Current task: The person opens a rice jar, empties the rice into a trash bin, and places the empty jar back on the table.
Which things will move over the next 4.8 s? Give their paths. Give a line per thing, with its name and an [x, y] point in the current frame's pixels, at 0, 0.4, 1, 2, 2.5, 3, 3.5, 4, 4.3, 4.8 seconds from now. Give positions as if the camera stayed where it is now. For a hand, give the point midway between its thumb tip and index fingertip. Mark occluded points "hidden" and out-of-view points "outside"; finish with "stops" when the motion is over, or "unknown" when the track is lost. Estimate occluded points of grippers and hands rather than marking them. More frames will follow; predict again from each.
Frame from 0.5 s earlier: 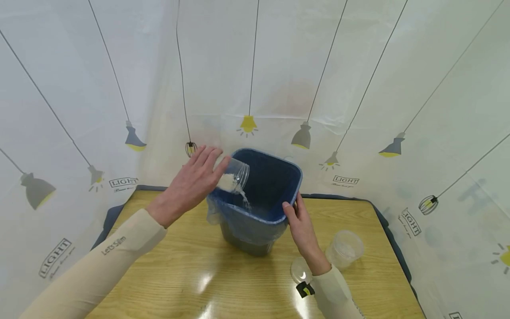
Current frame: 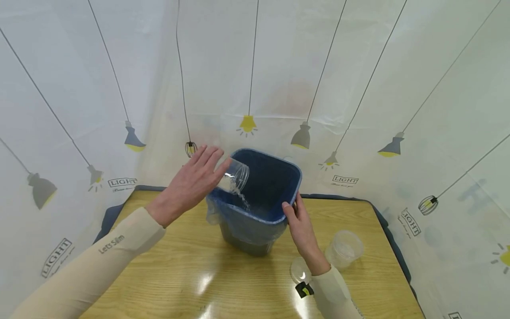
clear plastic jar: [229, 173] [229, 174] [232, 180] [227, 180] [227, 178] [219, 172] [209, 173] [189, 181] [181, 190] [173, 213]
left hand: [222, 166] [223, 169] [227, 174] [221, 172] [220, 170] [216, 173] [207, 175] [194, 183] [187, 191] [180, 213]

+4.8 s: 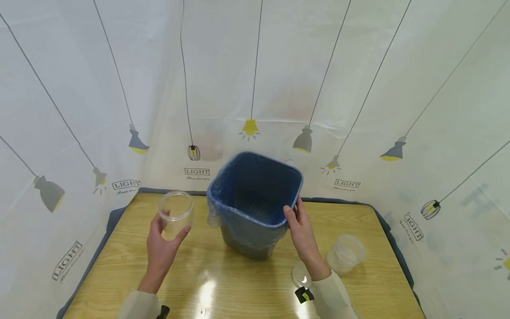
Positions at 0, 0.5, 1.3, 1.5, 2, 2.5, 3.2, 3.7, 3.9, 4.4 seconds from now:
clear plastic jar: [175, 216] [172, 230] [168, 241] stops
left hand: [183, 216] [177, 227] [172, 239] [172, 240] [166, 242] [168, 234] [198, 228] [214, 235] [218, 238] [219, 240]

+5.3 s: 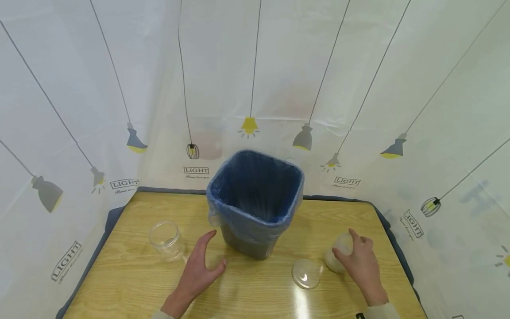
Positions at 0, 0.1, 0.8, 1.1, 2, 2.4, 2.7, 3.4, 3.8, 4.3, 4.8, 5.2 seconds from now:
clear plastic jar: [340, 253] [338, 254] [300, 256] [284, 265] [265, 266] [261, 263] [259, 256] [261, 254] [260, 254] [259, 253] [257, 251] [256, 250]
clear round jar lid: [349, 245] [348, 246] [315, 250] [299, 258] [279, 260] [274, 257] [273, 250] [276, 247] [276, 249] [274, 248] stops
left hand: [223, 241] [225, 242] [242, 252] [253, 259] [264, 263] [259, 253] [256, 245] [259, 244] [262, 247] [264, 247] [260, 245] [258, 244]
right hand: [339, 235] [338, 234] [305, 236] [290, 242] [267, 251] [262, 248] [266, 240] [265, 232] [267, 235] [264, 239] [263, 244] [262, 246]

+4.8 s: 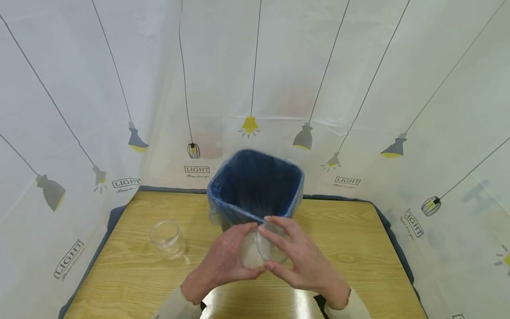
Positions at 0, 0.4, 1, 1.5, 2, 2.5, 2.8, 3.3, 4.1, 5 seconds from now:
right hand: [263, 242] [262, 244] [269, 233] [266, 232] [263, 237] [263, 241] [262, 242] [267, 230] [264, 234] [265, 236]

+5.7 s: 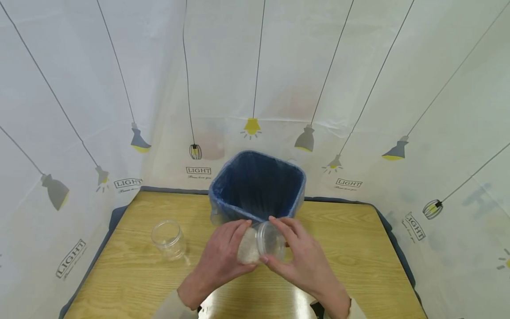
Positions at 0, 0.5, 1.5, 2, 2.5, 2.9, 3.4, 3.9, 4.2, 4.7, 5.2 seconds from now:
clear round jar lid: [272, 241] [272, 241] [276, 244] [278, 243] [278, 243] [280, 242] [302, 236] [327, 239] [335, 244] [341, 259] [343, 267]
right hand: [265, 233] [267, 237] [270, 233] [271, 229] [270, 233] [271, 235] [294, 229] [317, 229] [324, 233] [328, 245] [333, 253]

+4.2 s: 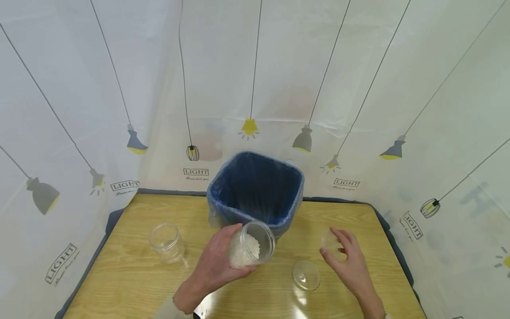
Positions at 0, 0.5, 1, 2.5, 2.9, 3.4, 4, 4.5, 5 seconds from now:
clear plastic jar: [251, 245] [250, 245] [247, 242] [245, 241] [244, 242] [238, 240] [220, 227] [208, 207] [216, 188]
clear round jar lid: [333, 245] [339, 259] [341, 268] [344, 274] stops
left hand: [249, 242] [248, 241] [246, 239] [244, 238] [243, 239] [237, 238] [223, 227] [208, 206] [215, 188]
right hand: [322, 234] [327, 245] [332, 253] [329, 244] [311, 221] [296, 198] [290, 195] stops

